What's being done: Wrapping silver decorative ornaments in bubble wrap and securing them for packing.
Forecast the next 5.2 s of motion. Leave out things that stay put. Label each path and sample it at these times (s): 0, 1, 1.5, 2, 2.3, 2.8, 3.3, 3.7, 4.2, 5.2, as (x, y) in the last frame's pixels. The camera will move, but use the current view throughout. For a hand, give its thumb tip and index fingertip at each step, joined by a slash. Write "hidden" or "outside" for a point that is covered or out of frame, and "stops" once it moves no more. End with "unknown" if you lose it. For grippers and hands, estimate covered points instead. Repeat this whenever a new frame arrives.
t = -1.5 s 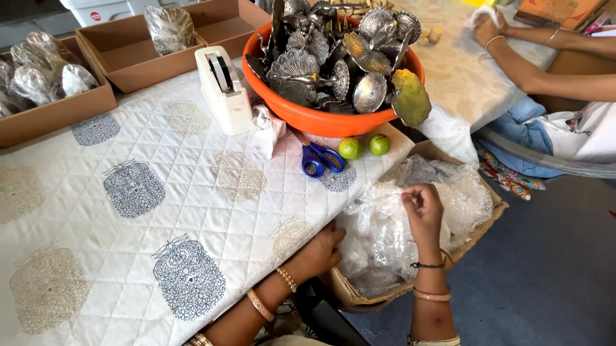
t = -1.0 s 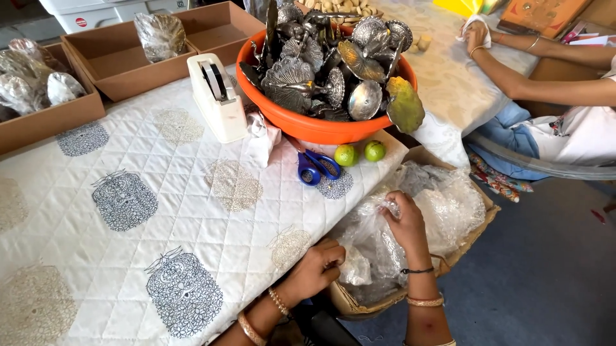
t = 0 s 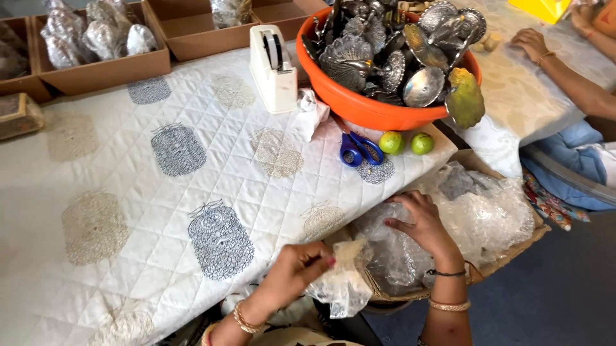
left hand: (332, 265)/(328, 268) (389, 242)/(384, 237) (368, 239)/(369, 230) (376, 259)/(377, 232) (363, 235)/(365, 224) (380, 265)/(368, 252) (382, 250)/(379, 238) (376, 239)/(381, 225) (314, 191)/(315, 173) (380, 287)/(379, 275)
right hand: (384, 224)/(390, 203) (387, 263)/(385, 235) (392, 266)/(398, 228) (414, 260)/(398, 244) (431, 235)/(429, 225) (460, 219)/(464, 212) (447, 228)/(440, 228) (388, 260)/(405, 206) (449, 241)/(446, 215) (465, 228)/(479, 214)

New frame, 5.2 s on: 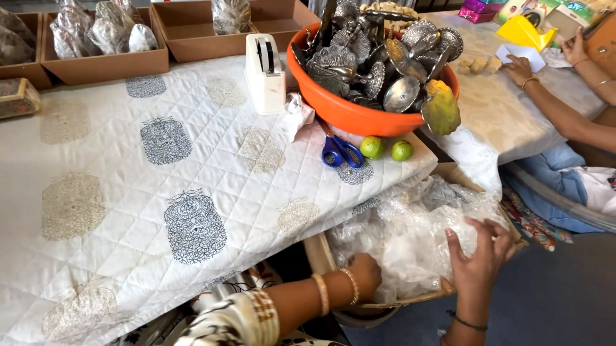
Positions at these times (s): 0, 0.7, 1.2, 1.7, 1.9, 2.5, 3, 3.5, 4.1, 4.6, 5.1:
clear bubble wrap sheet: (414, 245) (393, 254) (323, 186) (233, 153) (211, 124) (165, 66) (175, 103) (173, 125) (199, 126) (169, 133) (162, 141)
left hand: (359, 292)/(359, 280) (361, 248)/(385, 209) (271, 147)/(263, 116) (192, 112)/(202, 88) (184, 104)/(189, 78) (122, 56)/(119, 38) (161, 89)/(147, 72) (165, 92)/(142, 81) (142, 98)/(133, 93) (146, 107)/(134, 104) (123, 114)/(111, 118)
right hand: (442, 235)/(456, 223) (402, 276)/(388, 270) (401, 263)/(386, 233) (288, 181)/(283, 128) (243, 140)/(248, 131) (214, 71)/(219, 74) (187, 101)/(180, 96) (180, 124)/(180, 91) (229, 86)/(233, 77) (183, 143)/(183, 138) (183, 163)/(176, 157)

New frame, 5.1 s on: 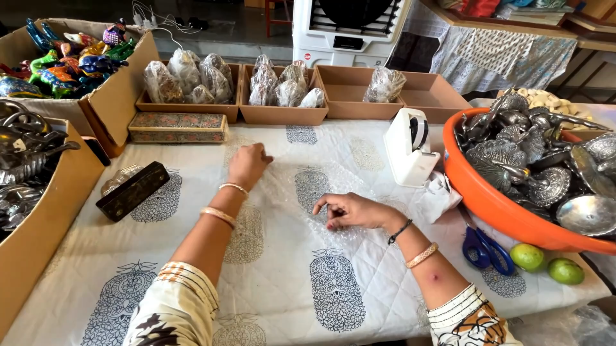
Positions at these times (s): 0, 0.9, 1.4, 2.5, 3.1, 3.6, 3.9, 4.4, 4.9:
silver ornament with shiny round dish: (587, 215) (587, 215) (587, 215) (587, 215) (587, 215) (587, 215) (587, 215) (587, 215) (612, 207)
left hand: (273, 159)/(262, 160) (304, 179)/(300, 157) (328, 180)/(320, 159) (334, 198)/(329, 173) stops
right hand: (324, 225)/(316, 216) (328, 226)/(323, 182) (338, 229)/(328, 187) (582, 111)/(580, 110) (579, 124)/(577, 114) (581, 166)/(580, 170) (527, 202)/(539, 180) (609, 199)/outside outside

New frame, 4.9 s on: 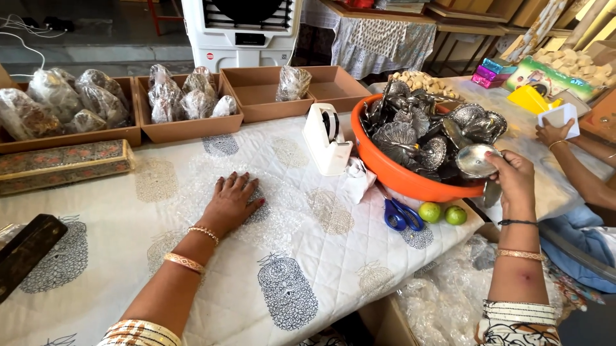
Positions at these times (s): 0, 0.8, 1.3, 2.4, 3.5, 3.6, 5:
clear bubble wrap sheet: (241, 205) (241, 205) (241, 205) (241, 205) (243, 214) stops
silver ornament with shiny round dish: (476, 161) (516, 136) (442, 156) (409, 155) stops
metal ornament with yellow-green base: (492, 190) (462, 166) stops
embossed silver ornament: (489, 127) (489, 127) (489, 127) (489, 127) (492, 135) (498, 129) (478, 115)
left hand: (263, 201)/(256, 180) (262, 201)/(256, 179) (262, 201)/(255, 180) (262, 201)/(256, 180) (240, 189)/(240, 189) (237, 187)/(241, 190) (255, 213)/(245, 216)
right hand: (487, 154)/(487, 158) (528, 132)/(528, 136) (451, 157)/(460, 162) (483, 140)/(481, 147) (503, 125)/(504, 120) (519, 112)/(525, 108) (509, 85)/(514, 89)

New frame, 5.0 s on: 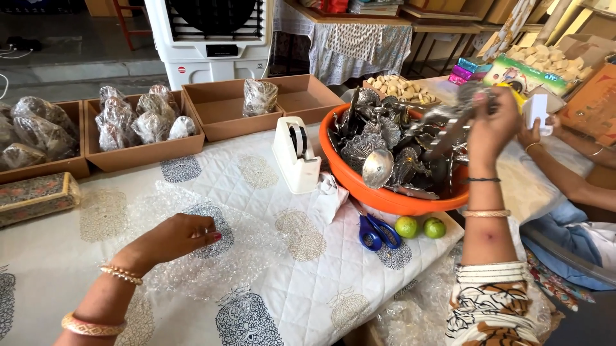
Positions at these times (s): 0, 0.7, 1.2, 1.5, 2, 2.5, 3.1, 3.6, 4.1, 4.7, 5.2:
embossed silver ornament: (452, 120) (436, 132) hidden hidden hidden hidden hidden hidden hidden hidden hidden
dark silver figurine ornament with dish: hidden hidden (444, 165) (451, 161) (469, 145) (462, 167) hidden hidden hidden (456, 169) (456, 169)
left hand: (220, 238)/(212, 241) (221, 242)/(216, 240) (218, 241)/(215, 238) (220, 238)/(215, 237) (220, 238)/(216, 236) (219, 238)/(216, 236) (219, 233)/(216, 231) stops
right hand: (479, 89)/(485, 93) (448, 137)/(443, 130) (436, 149)/(433, 145) (447, 134)/(442, 134) (494, 121)/(483, 125) (471, 147)/(463, 153) (443, 133)/(443, 129) (464, 108)/(465, 104) (453, 113)/(459, 113) (439, 122)/(449, 124) (449, 104)/(451, 104)

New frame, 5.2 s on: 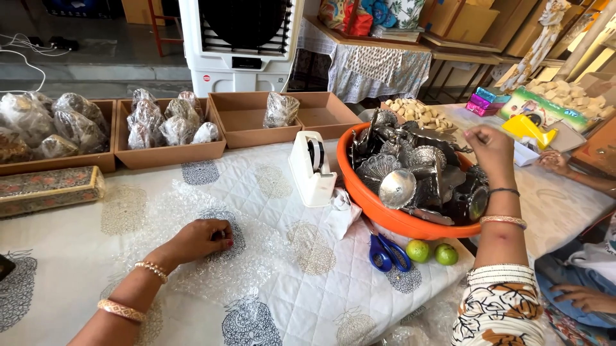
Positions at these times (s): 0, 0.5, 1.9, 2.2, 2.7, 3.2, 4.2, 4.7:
clear bubble wrap sheet: (214, 242) (200, 247) (207, 246) (207, 246) (207, 246) (207, 246) (207, 246) (214, 249)
silver ornament with scalloped grey base: (370, 133) (351, 145) (228, 209) (230, 212) (212, 206) (215, 201) (238, 198) (237, 232)
crumpled white cloth: (341, 213) (341, 213) hidden (335, 208) (179, 190) hidden hidden hidden
left hand: (233, 245)/(228, 240) (223, 250)/(217, 240) (208, 203)/(213, 201) (205, 198)/(216, 197) (191, 195)/(216, 199) (188, 193)/(197, 194) (207, 202)/(207, 194) (198, 221)/(170, 201)
right hand: (464, 134)/(466, 134) (329, 142)/(354, 138) (299, 196)/(315, 194) (338, 209)/(338, 204) (195, 225)/(189, 198) (210, 221)/(208, 212) (231, 206)/(231, 203) (235, 218)/(240, 228)

